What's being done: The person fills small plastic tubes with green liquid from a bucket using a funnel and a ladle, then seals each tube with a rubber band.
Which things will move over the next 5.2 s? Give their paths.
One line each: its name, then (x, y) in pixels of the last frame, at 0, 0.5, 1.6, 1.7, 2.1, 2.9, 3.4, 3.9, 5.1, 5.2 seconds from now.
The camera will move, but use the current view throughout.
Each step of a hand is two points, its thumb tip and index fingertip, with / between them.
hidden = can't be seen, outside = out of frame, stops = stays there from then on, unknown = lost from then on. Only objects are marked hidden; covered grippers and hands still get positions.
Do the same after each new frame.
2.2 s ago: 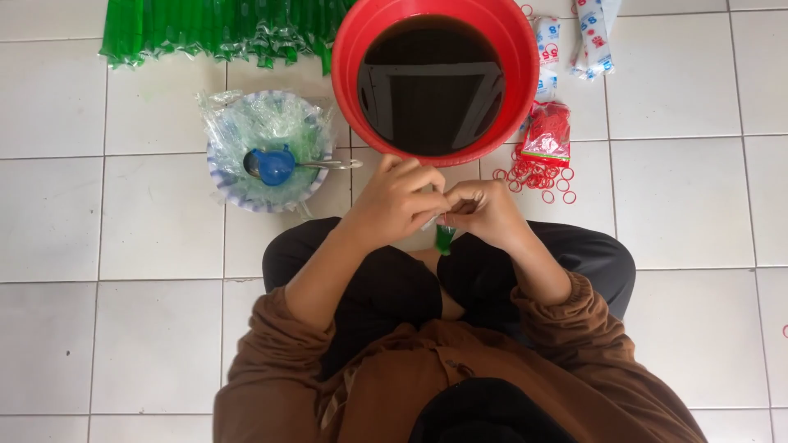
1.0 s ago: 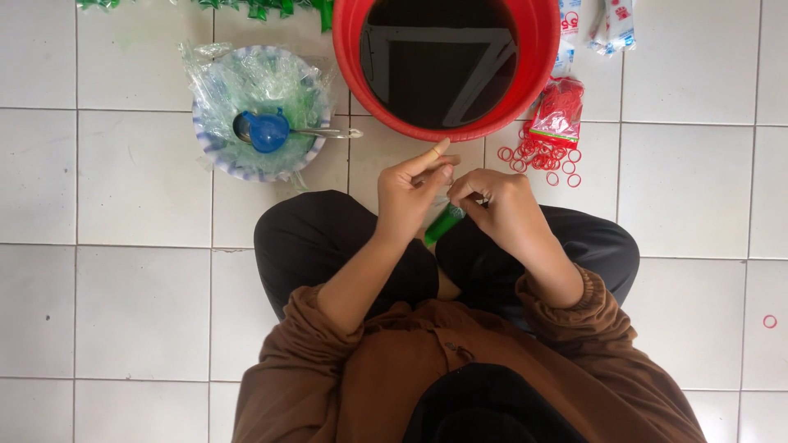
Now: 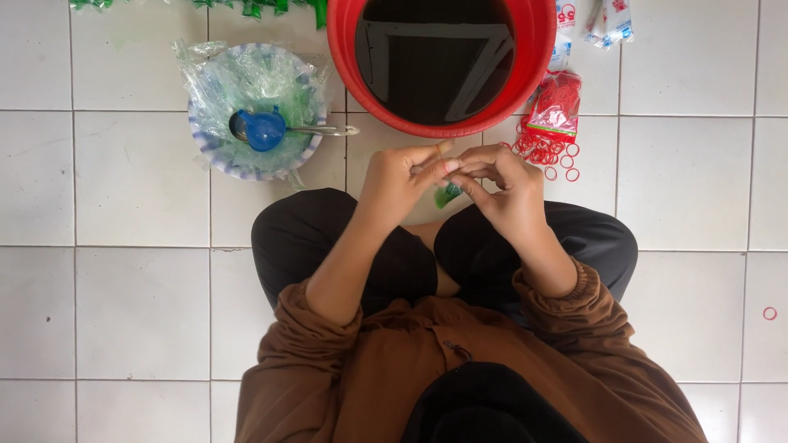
green-filled plastic tube: (448, 192) (447, 203) (455, 176) (455, 172) (466, 197) (451, 182) (461, 187) (449, 216) (454, 209) (448, 213)
red rubber band: hidden hidden (468, 175) (473, 169) (494, 143) (500, 142) (498, 150) hidden hidden hidden
left hand: (459, 164)/(455, 143) (450, 204)/(453, 173) (452, 170)/(451, 148) (451, 167)/(452, 149) (468, 179)/(474, 166) (466, 177)/(468, 163) (456, 181)/(458, 184) (467, 181)/(455, 192) (460, 204)/(458, 163) (458, 203)/(459, 158)
right hand: (453, 175)/(462, 163) (446, 192)/(456, 174) (531, 166)/(520, 187) (528, 157)/(502, 125) (460, 183)/(481, 124) (466, 180)/(487, 124) (464, 185)/(478, 135) (454, 212)/(449, 179) (446, 181)/(440, 179) (448, 186)/(440, 182)

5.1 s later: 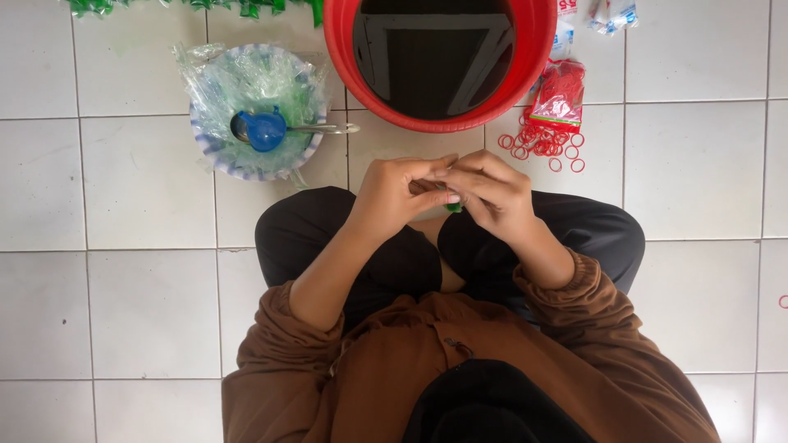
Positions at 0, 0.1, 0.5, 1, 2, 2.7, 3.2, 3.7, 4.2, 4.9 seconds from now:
green-filled plastic tube: (453, 204) (448, 208) (457, 207) (468, 175) (451, 185) (420, 169) (315, 34) outside hidden hidden
red rubber band: hidden hidden (469, 183) (487, 164) (475, 160) hidden hidden hidden hidden hidden
left hand: (459, 199)/(456, 158) (457, 198)/(457, 152) (456, 185)/(455, 169) (472, 178)/(469, 171) (476, 182)/(471, 163) (401, 145)/(382, 122) (338, 60)/(324, 45) outside (287, 12)/outside (273, 115)/(263, 104)
right hand: (445, 176)/(439, 174) (447, 181)/(439, 177) (488, 178)/(498, 195) (484, 160)/(474, 142) (471, 157)/(485, 118) (424, 217)/(413, 192) (419, 188)/(417, 159) (425, 187)/(416, 171) (418, 198)/(411, 182) (342, 136)/(335, 116)

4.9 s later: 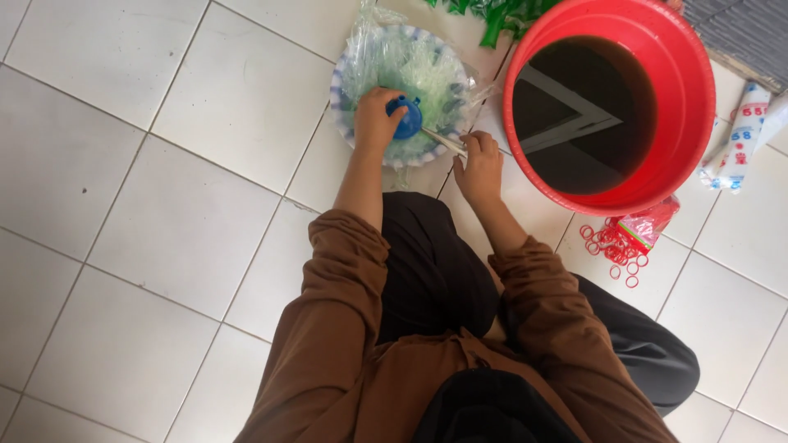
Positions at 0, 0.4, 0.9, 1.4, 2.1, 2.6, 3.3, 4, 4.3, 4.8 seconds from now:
blue plastic funnel: (404, 117) (474, 117) (521, 190) (570, 214) (638, 192) (623, 188) (622, 197) (549, 168) (527, 162) (564, 174)
metal ladle: (433, 135) (433, 135) (433, 135) (433, 135) (433, 135) (433, 135) (433, 135) (433, 135) (419, 134) (608, 155)
clear plastic tube: hidden hidden hidden (465, 107) (555, 210) (550, 209) (546, 214) (514, 200) (483, 214) hidden
left hand: (405, 109)/(404, 95) (455, 147)/(458, 114) (393, 51)/(390, 47) (508, 95)/(477, 97) (552, 211)/(559, 189) (550, 213)/(560, 188) (551, 216)/(555, 197) (535, 196)/(521, 179) (514, 188)/(506, 171) (551, 205)/(532, 190)
right hand: (456, 160)/(463, 142) (493, 119)/(494, 104) (523, 202)/(547, 168) (569, 233)/(604, 192) (649, 213)/(656, 169) (641, 207)/(639, 163) (629, 220)/(638, 170) (608, 169)/(576, 122) (502, 150)/(504, 124) (657, 196)/(647, 192)

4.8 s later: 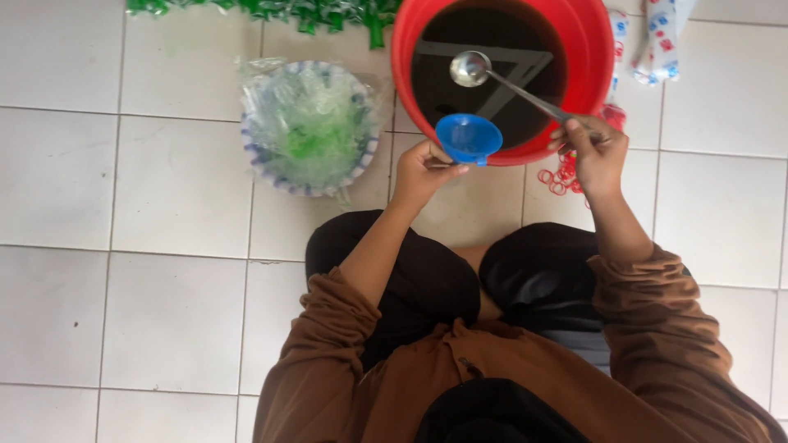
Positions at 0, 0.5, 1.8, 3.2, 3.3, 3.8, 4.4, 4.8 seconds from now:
blue plastic funnel: (468, 138) (472, 126) (458, 112) (474, 122) (473, 123) (464, 113) (463, 114) (472, 118)
metal ladle: (527, 96) (543, 131) (540, 121) (561, 132) (548, 139) (577, 100) (542, 132) (593, 100)
left hand: (470, 171)/(449, 164) (467, 149)/(456, 146) (463, 125)/(432, 110) (470, 141)/(449, 116) (466, 139)/(446, 114) (465, 132)/(438, 109) (467, 131)/(436, 106) (472, 142)/(447, 112)
right hand: (571, 119)/(561, 119) (599, 121)/(580, 131) (630, 186)/(602, 164) (649, 138)/(625, 147) (629, 150)/(609, 158) (654, 126)/(628, 124) (608, 127)/(588, 134) (683, 105)/(652, 115)

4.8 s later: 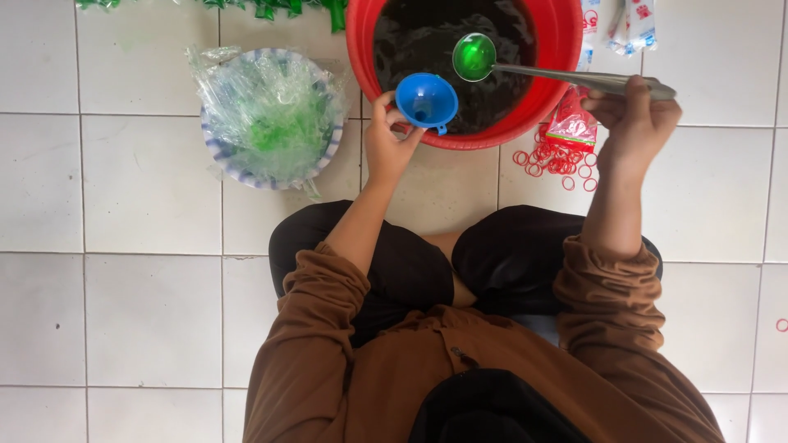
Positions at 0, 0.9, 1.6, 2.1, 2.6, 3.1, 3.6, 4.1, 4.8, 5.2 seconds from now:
blue plastic funnel: (426, 101) (416, 97) (417, 95) (419, 100) (416, 98) (409, 91) (404, 90) (420, 84) (427, 86) (438, 76)
metal ladle: (557, 75) (539, 80) (533, 103) (544, 79) (503, 117) (547, 90) (489, 171) (414, 117) (310, 147) (310, 147)
clear plastic tube: hidden hidden hidden hidden hidden (405, 147) (399, 147) hidden hidden (408, 113)
left hand: (428, 125)/(399, 95) (420, 119)/(388, 92) (420, 117)/(390, 90) (419, 120)/(393, 93) (418, 118)/(388, 89) (418, 116)/(384, 85) (412, 115)/(377, 85) (414, 115)/(382, 83) (418, 113)/(384, 83) (414, 111)/(390, 76)
right hand: (635, 77)/(605, 89) (592, 99)/(572, 99) (594, 97)/(569, 102) (628, 72)/(590, 85) (563, 143)/(533, 148) (616, 124)/(595, 122) (517, 221)/(508, 206) (465, 144)/(447, 149) (422, 128)/(436, 118) (413, 98)/(445, 85)

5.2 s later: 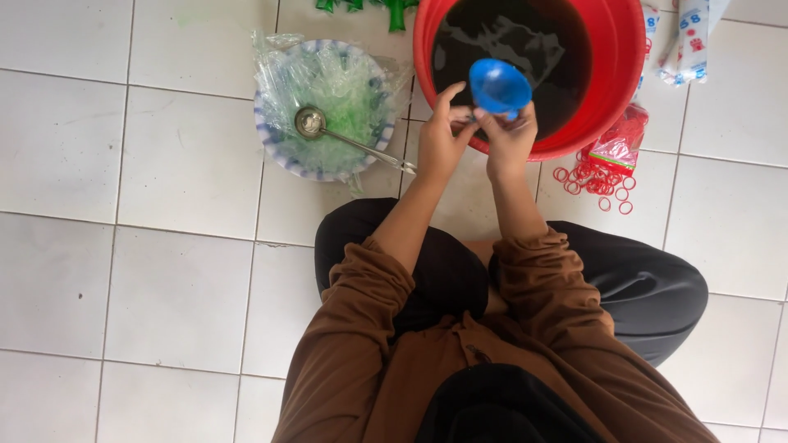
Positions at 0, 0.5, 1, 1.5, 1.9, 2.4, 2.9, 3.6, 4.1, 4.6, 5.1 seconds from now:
blue plastic funnel: (499, 87) (503, 118) (345, 105) (311, 122) stops
clear plastic tube: (473, 121) (473, 122) (476, 125) (486, 151) (543, 187) (542, 162) (536, 157) (537, 158) (542, 159) (542, 160) (576, 190)
left hand: (478, 120)/(462, 83) (470, 118)/(464, 86) (476, 120)/(469, 120) (504, 158)/(502, 146) (533, 153)/(543, 132) (533, 144)/(543, 137) (521, 151)/(532, 151) (524, 151)/(533, 148) (535, 147)/(541, 144) (557, 162)/(562, 157) (583, 205)/(578, 192)
right hand: (479, 106)/(512, 98) (516, 139)/(525, 123) (365, 90)/(350, 95) (512, 162)/(512, 133) (546, 167)/(554, 160) (558, 126)/(564, 121) (552, 119)/(557, 115) (558, 124)/(563, 120) (547, 126)/(551, 121) (561, 151)/(570, 145) (577, 186)/(584, 180)

